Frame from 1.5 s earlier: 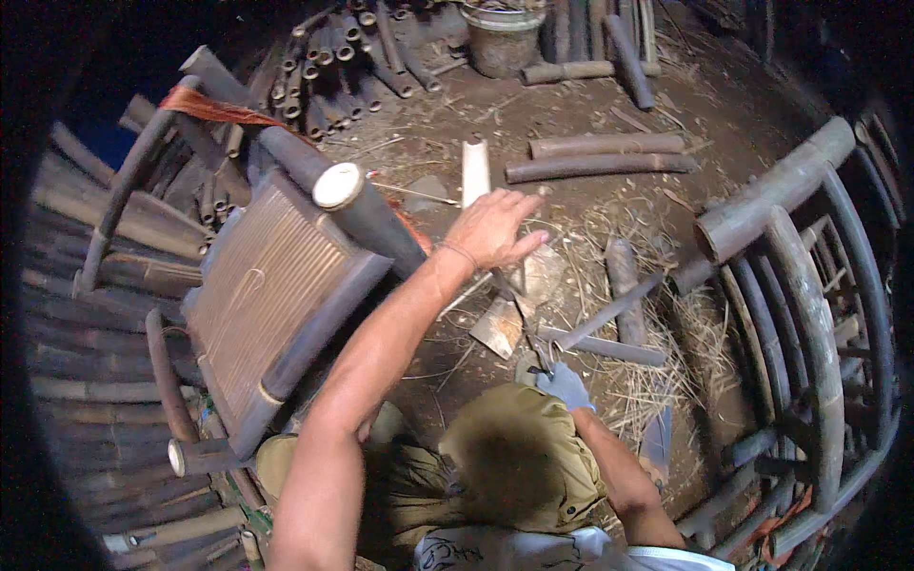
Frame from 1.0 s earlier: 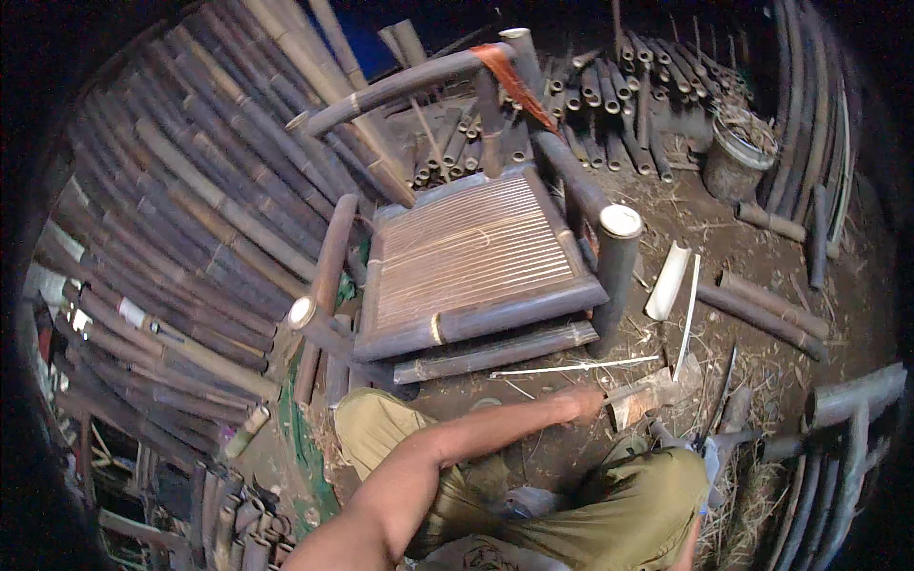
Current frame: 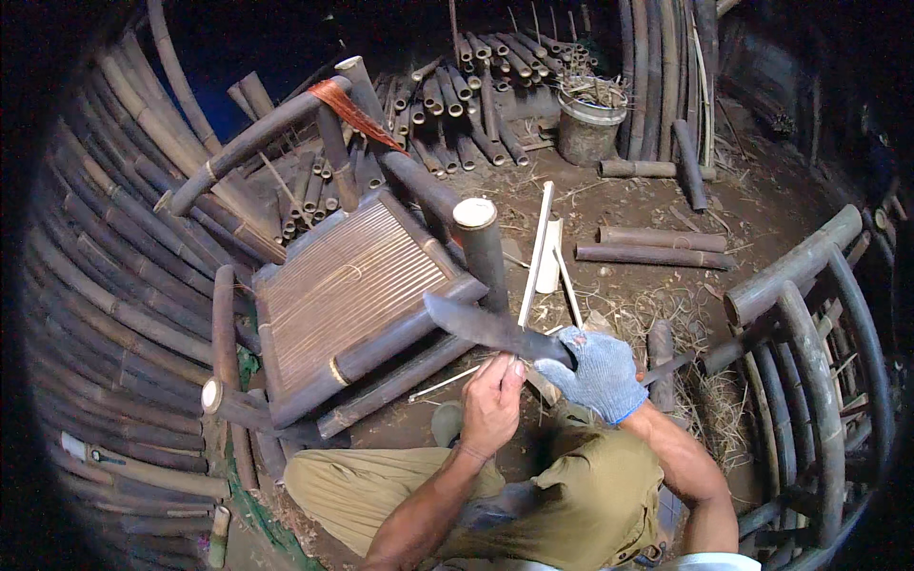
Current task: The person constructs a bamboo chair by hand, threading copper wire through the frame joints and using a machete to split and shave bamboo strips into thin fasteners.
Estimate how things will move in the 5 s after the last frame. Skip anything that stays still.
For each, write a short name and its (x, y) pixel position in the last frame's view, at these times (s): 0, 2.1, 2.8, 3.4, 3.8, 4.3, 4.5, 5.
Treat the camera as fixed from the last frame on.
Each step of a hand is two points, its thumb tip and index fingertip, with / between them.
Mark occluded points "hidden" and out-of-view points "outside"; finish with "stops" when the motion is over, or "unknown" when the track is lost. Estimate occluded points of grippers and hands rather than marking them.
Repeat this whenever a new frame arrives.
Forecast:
machete with orange wooden handle: (500, 334) (608, 279) (563, 292) (556, 316) (605, 302) (586, 286) (644, 236) (610, 290)
flat bamboo strip with dark outer skin: (534, 271) (554, 390) (551, 337) (566, 311) (545, 326) (565, 338) (554, 359) (568, 357)
left hand: (519, 370)/(522, 358) (532, 400)/(546, 375) (526, 406)/(524, 384) (541, 382)/(545, 367) (523, 399)/(527, 380) (533, 414)/(534, 388) (518, 432)/(520, 410) (546, 393)/(550, 368)
right hand: (544, 357)/(567, 347) (586, 314)/(588, 330) (581, 328)/(600, 328) (578, 348)/(597, 349) (605, 322)/(612, 327) (601, 314)/(608, 316) (640, 283)/(635, 300) (580, 330)/(570, 334)

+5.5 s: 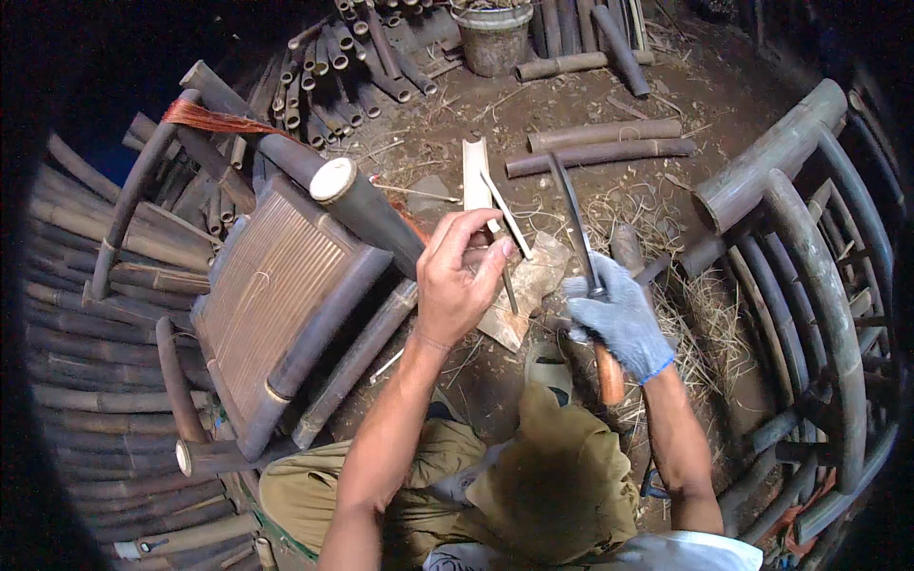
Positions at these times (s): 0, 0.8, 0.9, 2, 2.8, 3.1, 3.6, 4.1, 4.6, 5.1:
machete with orange wooden handle: (583, 254) (543, 272) (542, 273) (531, 259) (535, 270) (549, 220) (529, 241) (487, 286) (492, 283) (465, 284)
flat bamboo strip with dark outer skin: (506, 278) (542, 300) (541, 300) (542, 297) (546, 260) (548, 247) (546, 265) (507, 287) (511, 287) (504, 293)
left hand: (509, 246)/(499, 219) (541, 308)/(533, 288) (541, 309)/(534, 289) (544, 309)/(534, 288) (566, 196)/(554, 194) (470, 162)/(479, 179) (464, 229)/(478, 264) (477, 280)/(495, 312) (481, 292)/(494, 313) (478, 294)/(489, 324)
right hand: (571, 301)/(574, 267) (567, 350)/(566, 330) (566, 351)/(565, 331) (561, 342)/(568, 333) (544, 307)/(553, 310) (567, 295)/(575, 300) (557, 306)/(565, 308) (522, 339)/(533, 341) (515, 326)/(524, 333) (510, 334)/(519, 337)

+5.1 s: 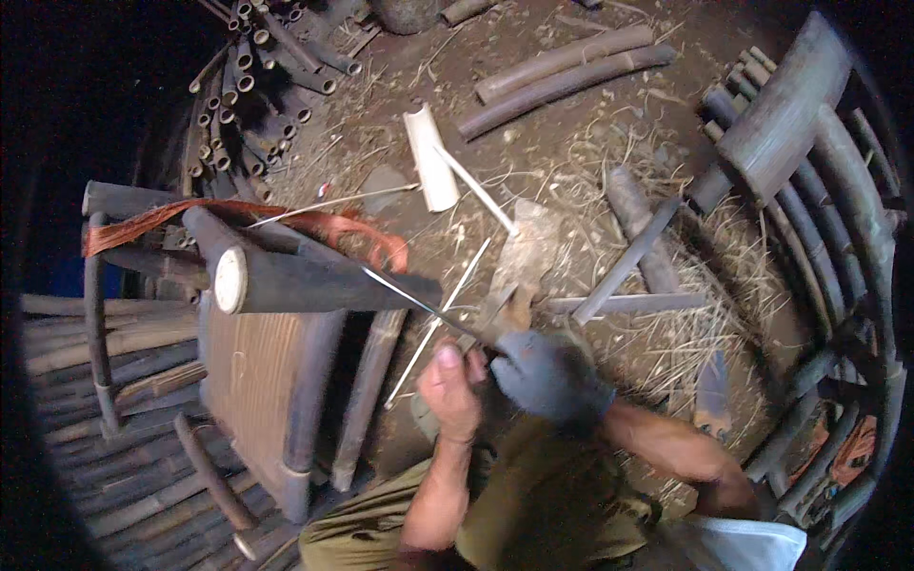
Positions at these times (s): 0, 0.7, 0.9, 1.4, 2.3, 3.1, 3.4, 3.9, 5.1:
machete with orange wooden handle: (436, 314) (482, 297) (482, 300) (444, 316) (509, 302) (513, 301) (509, 281) (436, 402) (409, 402)
flat bamboo strip with dark outer skin: (478, 328) (468, 326) (472, 330) (467, 332) (475, 333) (462, 354) (494, 370) (468, 332) (433, 341)
thin pale bamboo offcut: hidden hidden hidden hidden (551, 212) (633, 251) stops
left hand: (445, 346)/(473, 367) (428, 350)/(460, 371) (428, 346)/(464, 369) (418, 356)/(457, 363) (426, 361)/(449, 340) (418, 380)/(449, 401) (486, 422)/(501, 422) (473, 429)/(474, 412) (446, 441)/(469, 423)
right hand: (504, 360)/(515, 357) (527, 338)/(541, 331) (524, 346)/(539, 338) (502, 365)/(525, 352) (531, 331)/(552, 331) (541, 338)/(562, 334) (548, 333)/(560, 309) (493, 419)/(523, 389) (477, 428)/(510, 387)

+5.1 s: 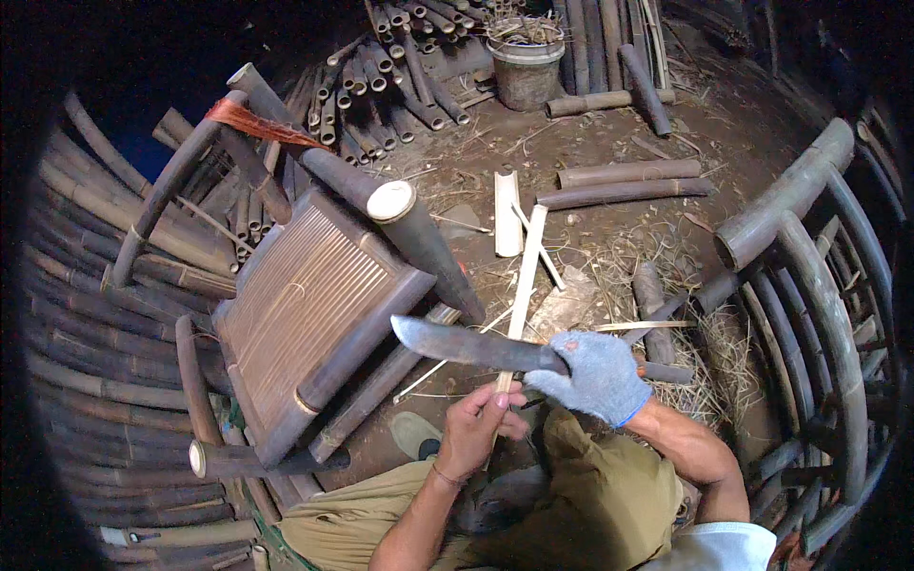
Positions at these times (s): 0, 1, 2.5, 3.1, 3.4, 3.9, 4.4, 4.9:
machete with orange wooden handle: (483, 348) (529, 280) (492, 336) (601, 248) (680, 248) (592, 298) (584, 303) (591, 317)
flat bamboo strip with dark outer skin: (520, 307) (531, 362) (514, 367) (520, 375) (349, 268) (268, 232) (266, 219) (267, 229)
left hand: (501, 388)/(518, 384) (506, 435)/(522, 448) (498, 445)/(507, 450) (499, 428)/(497, 414) (327, 302)/(324, 289) (284, 220)/(277, 230) (280, 209)/(272, 222) (287, 213)/(277, 222)
right hand: (533, 377)/(560, 359) (556, 336)/(581, 329) (543, 361)/(569, 344) (556, 314)/(561, 315) (648, 259)/(642, 264) (576, 345)/(576, 356) (570, 349)/(568, 362) (580, 359)/(576, 376)

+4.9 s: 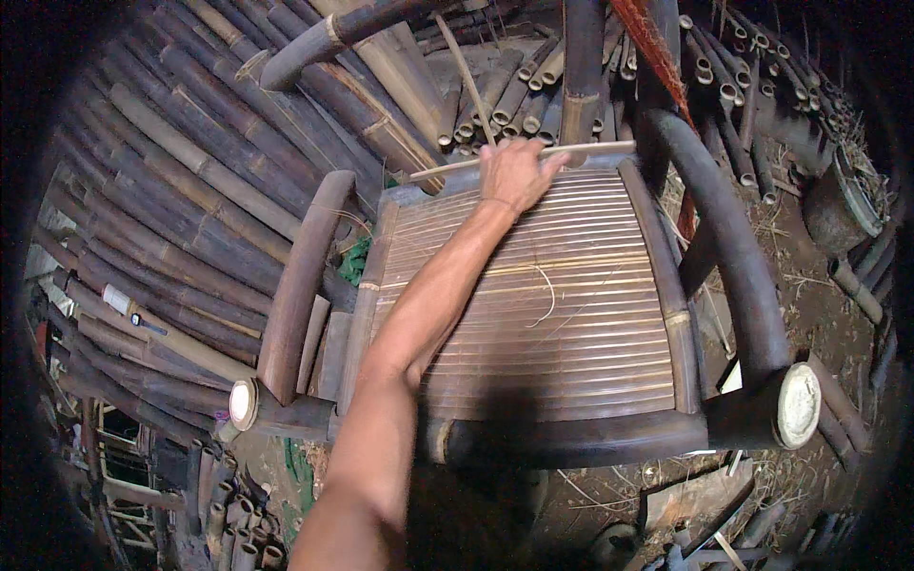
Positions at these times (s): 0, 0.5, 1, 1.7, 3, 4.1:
machete with orange wooden handle: (721, 521) (723, 523) (722, 529) (720, 531) (711, 548) (702, 506)
flat bamboo strip with dark outer skin: (523, 154) (506, 174) (502, 170) (507, 172) (708, 509) (686, 510)
left hand: (567, 159)/(540, 155) (546, 173)/(525, 171) (545, 171)/(515, 170) (565, 164)/(542, 158) (706, 513)/(705, 506) (693, 510)/(700, 509)
right hand: (680, 545)/(664, 552) (684, 550)/(665, 556) (677, 554)/(662, 560) (676, 556)/(657, 569) outside (685, 533)/(686, 535)

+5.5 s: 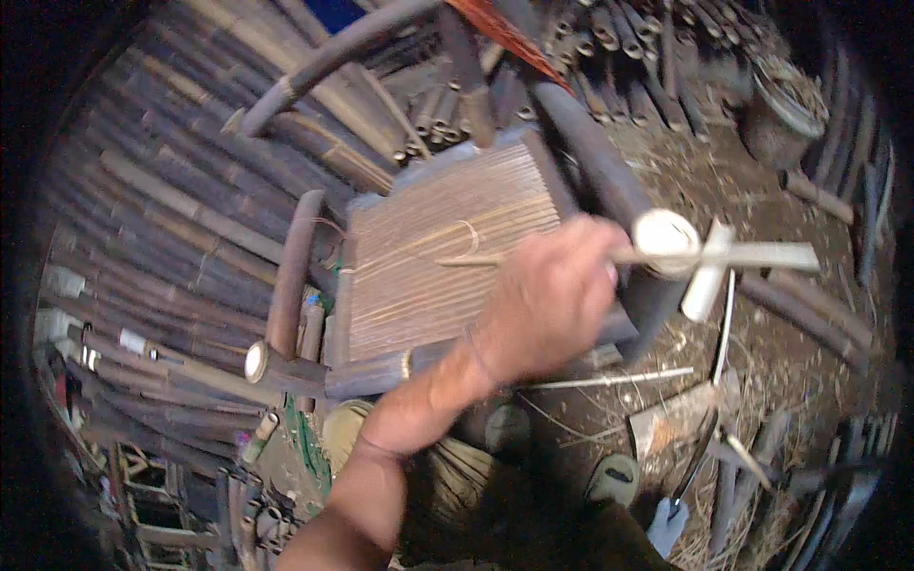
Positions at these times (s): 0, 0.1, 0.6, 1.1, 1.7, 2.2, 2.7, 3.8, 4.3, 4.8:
machete with orange wooden handle: (695, 460) (689, 468) (690, 458) (677, 470) (671, 470) (703, 435) (797, 314) (828, 391) (772, 378) (715, 372)
flat bamboo strip with dark outer skin: (628, 256) (559, 151) (445, 160) (442, 159) (440, 158) (415, 145) (711, 196) (714, 461) (649, 418) (655, 420)
left hand: (612, 271)/(616, 242) (543, 166)/(540, 153) (463, 159)/(450, 161) (461, 156)/(447, 154) (475, 144)/(468, 142) (464, 117)/(450, 123) (802, 231)/(767, 203) (728, 468)/(727, 466) (619, 442)/(622, 447) (639, 433)/(632, 435)
right hand: (663, 505)/(673, 502) (658, 506)/(672, 505) (649, 487)/(659, 491) (649, 498)/(658, 502) (643, 511)/(649, 514) (665, 501)/(684, 493) (739, 446)/(768, 420) (779, 433)/(785, 418) (724, 434)/(746, 423) (681, 447)/(696, 443)

